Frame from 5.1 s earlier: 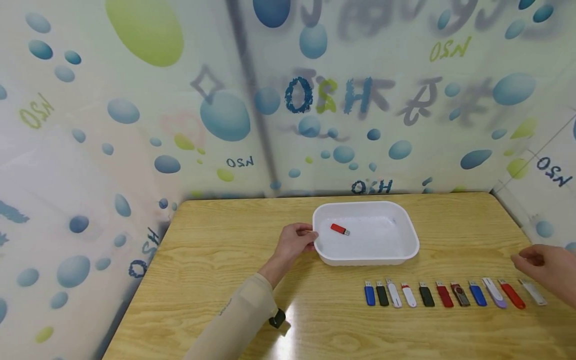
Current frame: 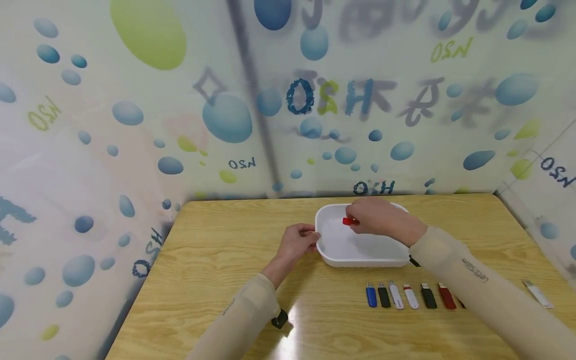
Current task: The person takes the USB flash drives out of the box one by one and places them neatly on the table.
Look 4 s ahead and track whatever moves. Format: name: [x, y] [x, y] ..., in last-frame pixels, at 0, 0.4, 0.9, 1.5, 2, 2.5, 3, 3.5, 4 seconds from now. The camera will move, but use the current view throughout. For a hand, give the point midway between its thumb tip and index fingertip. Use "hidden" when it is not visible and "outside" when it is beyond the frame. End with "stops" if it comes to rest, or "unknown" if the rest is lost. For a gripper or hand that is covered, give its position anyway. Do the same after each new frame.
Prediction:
short red USB flash drive: [351, 221] [371, 221] [408, 218] [454, 229] [455, 253] [454, 259] [454, 262] [451, 261] hidden
right hand: [348, 229] [368, 227] [405, 226] [449, 238] [452, 263] [454, 250] [446, 260] [445, 263] unknown

